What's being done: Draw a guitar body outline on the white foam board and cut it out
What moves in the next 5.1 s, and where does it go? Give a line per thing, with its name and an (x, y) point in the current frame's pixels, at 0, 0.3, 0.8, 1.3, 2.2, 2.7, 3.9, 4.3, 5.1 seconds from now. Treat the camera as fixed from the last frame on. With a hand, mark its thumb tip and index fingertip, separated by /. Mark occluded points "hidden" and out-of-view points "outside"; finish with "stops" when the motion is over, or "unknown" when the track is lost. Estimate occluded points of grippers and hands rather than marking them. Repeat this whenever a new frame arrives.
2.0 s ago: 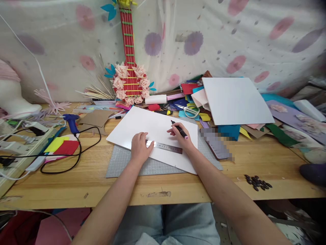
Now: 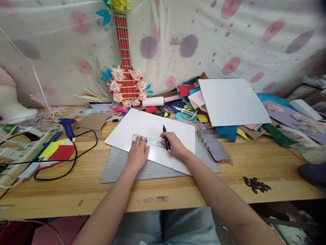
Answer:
black marker pen: (166, 137) (167, 138) (161, 132) (161, 133) (160, 132) (159, 132) (165, 132) (165, 132) (176, 127)
right hand: (163, 142)/(160, 138) (163, 142)/(161, 137) (156, 130)/(154, 133) (155, 131)/(154, 134) (153, 132)/(152, 133) (153, 133)/(152, 134) (158, 132)/(159, 136) (158, 132)/(160, 136) (171, 125)/(169, 126)

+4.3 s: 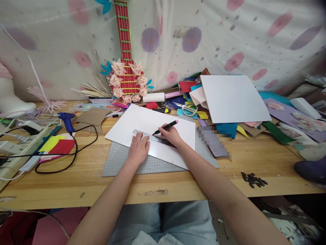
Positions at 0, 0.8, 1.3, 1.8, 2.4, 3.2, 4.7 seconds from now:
steel ruler: (154, 137) (156, 140) (159, 141) (163, 140) (162, 140) (160, 130) (160, 132)
black marker pen: (166, 128) (177, 123) (167, 138) (178, 136) (180, 133) (170, 131) (174, 122)
left hand: (148, 142)/(148, 137) (147, 142)/(148, 138) (144, 141)/(145, 135) (144, 142)/(142, 134) (145, 141)/(142, 134) (150, 134)/(152, 127) (151, 135)/(154, 132)
right hand: (158, 128)/(160, 132) (172, 121)/(170, 122) (164, 145)/(161, 137) (181, 144)/(173, 136) (183, 141)/(175, 133) (168, 136)/(167, 129) (167, 119)/(165, 120)

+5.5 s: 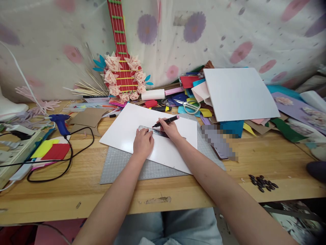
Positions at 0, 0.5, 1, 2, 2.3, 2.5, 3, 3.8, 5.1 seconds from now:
black marker pen: (166, 122) (165, 123) (167, 123) (167, 122) (169, 120) (169, 121) (167, 124) (167, 123) (228, 132)
left hand: (151, 136)/(154, 132) (151, 136)/(154, 133) (151, 137)/(153, 132) (150, 137)/(154, 132) (146, 138)/(153, 133) (147, 137)/(154, 133) (148, 136)/(154, 132) (149, 136)/(154, 132) (142, 137)/(147, 130)
right hand: (158, 118)/(158, 123) (158, 120)/(157, 125) (160, 120)/(159, 125) (160, 119)/(159, 125) (164, 116)/(161, 121) (163, 117)/(161, 123) (159, 121)/(158, 126) (160, 121)/(159, 126) (214, 138)/(218, 122)

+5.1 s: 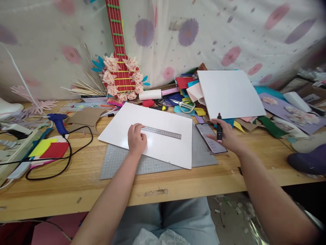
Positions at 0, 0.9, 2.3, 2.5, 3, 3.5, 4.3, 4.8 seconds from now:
white foam board: (149, 133) (149, 133) (142, 133) (133, 134) (135, 140) (150, 142) (138, 154) (145, 171)
steel ruler: (160, 132) (160, 132) (174, 110) (173, 111) (169, 110) (176, 109) (176, 117) (176, 117)
black marker pen: (220, 129) (226, 133) (185, 120) (183, 118) (172, 120) (175, 107) (181, 106) (161, 130)
left hand: (140, 134)/(145, 127) (138, 134)/(142, 127) (95, 133)/(81, 128) unknown
right hand: (206, 134)/(211, 120) (211, 139)/(217, 124) (179, 122)/(184, 114) (178, 123)/(181, 113) (167, 120)/(170, 116) (169, 110)/(172, 107) (184, 99)/(175, 104) (157, 128)/(160, 130)

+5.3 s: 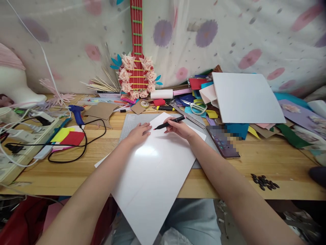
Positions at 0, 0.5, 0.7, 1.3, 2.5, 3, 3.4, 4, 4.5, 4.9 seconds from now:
white foam board: (152, 167) (153, 159) stops
black marker pen: (169, 123) (172, 128) (170, 129) (170, 131) (172, 127) stops
left hand: (149, 133)/(152, 127) (149, 125)/(149, 123) (143, 121)/(144, 124) stops
right hand: (168, 121)/(165, 124) (167, 125)/(169, 129) (166, 128)/(168, 130) (164, 129)/(168, 132) (166, 125)/(170, 128) (164, 130)/(169, 132) (166, 127)/(169, 128) (166, 126)/(169, 128) (165, 127)/(168, 128) (167, 126)/(170, 129)

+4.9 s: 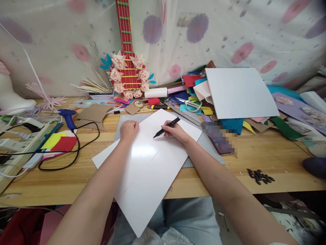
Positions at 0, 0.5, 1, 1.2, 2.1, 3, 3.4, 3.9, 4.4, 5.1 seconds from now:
black marker pen: (167, 128) (164, 126) (166, 122) (165, 126) (164, 127) (164, 127) (166, 124) (167, 120) (165, 126) (164, 127)
right hand: (162, 126)/(165, 129) (159, 124)/(165, 125) (161, 122)/(165, 123) (160, 125)/(165, 126) (159, 127)/(164, 128) (159, 126)/(164, 127) (161, 124)/(164, 125) (162, 120)/(165, 121) (160, 126)/(162, 129) (161, 124)/(160, 127)

